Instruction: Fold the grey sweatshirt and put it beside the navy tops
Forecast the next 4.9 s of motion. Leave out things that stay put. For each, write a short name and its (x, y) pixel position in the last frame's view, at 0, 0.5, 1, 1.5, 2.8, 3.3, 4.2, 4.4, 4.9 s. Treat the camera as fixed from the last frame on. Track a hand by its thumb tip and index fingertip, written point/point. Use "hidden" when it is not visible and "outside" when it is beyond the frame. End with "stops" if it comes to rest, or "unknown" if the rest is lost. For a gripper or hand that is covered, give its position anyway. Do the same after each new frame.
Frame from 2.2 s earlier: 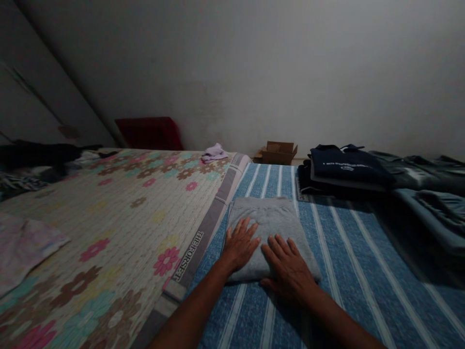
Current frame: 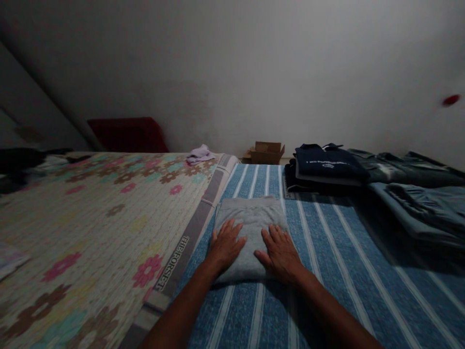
grey sweatshirt with ESSENTIALLY print: (251, 236) (251, 236) (251, 236) (250, 239) (250, 238) (249, 221) (263, 256) stops
left hand: (244, 237)/(243, 225) (256, 242)/(252, 226) (257, 243)/(253, 227) (227, 222)/(226, 216) (226, 197)/(223, 196) (244, 279)/(259, 271) (287, 328)/(286, 277) (259, 259)/(258, 238) (247, 213)/(241, 216)
right hand: (255, 253)/(262, 232) (259, 226)/(264, 212) (258, 226)/(263, 215) (265, 213)/(267, 214) (268, 197)/(270, 196) (303, 207)/(302, 208) (291, 291)/(284, 264) (309, 271)/(303, 257) (322, 251)/(325, 250)

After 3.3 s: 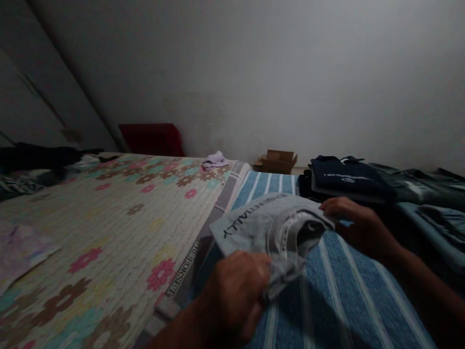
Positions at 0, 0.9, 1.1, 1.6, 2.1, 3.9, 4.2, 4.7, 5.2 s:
grey sweatshirt with ESSENTIALLY print: (267, 233) (280, 271) (280, 271) (276, 267) (276, 265) (282, 269) (281, 273) stops
left hand: (263, 296)/(280, 290) outside/(302, 298) (273, 274)/(273, 250) (261, 222)/(253, 225) (264, 222)/(256, 223) unknown
right hand: (325, 222)/(323, 223) (306, 314)/(299, 282) (329, 294)/(322, 277) (343, 273)/(346, 272) (329, 270)/(333, 278) (278, 214)/(277, 212) (302, 209)/(300, 211) (266, 346)/(261, 295) (282, 302)/(276, 289)

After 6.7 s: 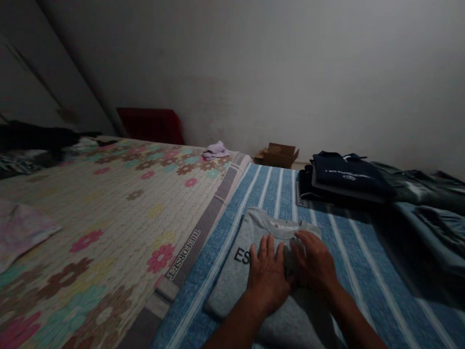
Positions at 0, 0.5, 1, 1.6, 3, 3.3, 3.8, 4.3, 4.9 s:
left hand: (297, 271)/(282, 244) (275, 230)/(265, 216) (273, 227)/(262, 213) (275, 227)/(262, 214) (234, 243)/(231, 245) (240, 244)/(235, 254) (247, 244)/(242, 249) (246, 243)/(239, 245) (252, 244)/(246, 244)
right hand: (296, 242)/(294, 235) (286, 248)/(288, 233) (284, 245)/(285, 229) (284, 246)/(284, 231) (328, 265)/(329, 259) (316, 277)/(314, 277) (309, 280)/(307, 278) (310, 280)/(302, 268) (311, 280)/(302, 261)

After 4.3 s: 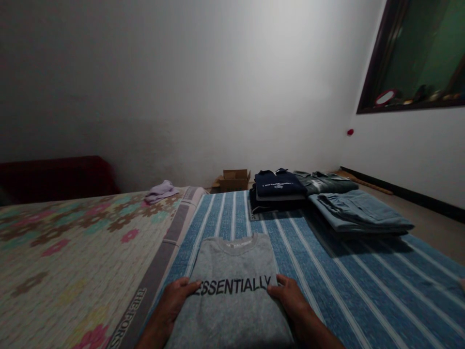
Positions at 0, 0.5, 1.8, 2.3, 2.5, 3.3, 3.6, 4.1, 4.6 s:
grey sweatshirt with ESSENTIALLY print: (232, 290) (232, 287) (252, 244) (305, 166) (316, 162) (317, 172) (320, 177) stops
left hand: (204, 281)/(197, 288) (208, 279)/(204, 283) (224, 245)/(220, 241) (281, 158)/(280, 156) (299, 159)/(297, 161) (306, 188)/(307, 188) (304, 199)/(306, 194) (276, 249)/(282, 242) (260, 263)/(257, 250)
right hand: (268, 290)/(262, 282) (268, 289)/(261, 276) (289, 245)/(274, 229) (325, 158)/(317, 155) (336, 156)/(335, 159) (322, 173)/(323, 172) (312, 179)/(314, 181) (285, 243)/(282, 247) (277, 264)/(273, 265)

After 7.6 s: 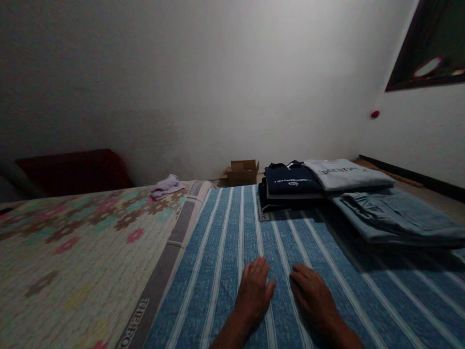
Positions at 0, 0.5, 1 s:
left hand: (270, 284)/(271, 267) (268, 278)/(270, 264) (274, 272)/(272, 259)
right hand: (296, 284)/(289, 278) (297, 281)/(289, 277) (296, 273)/(292, 273)

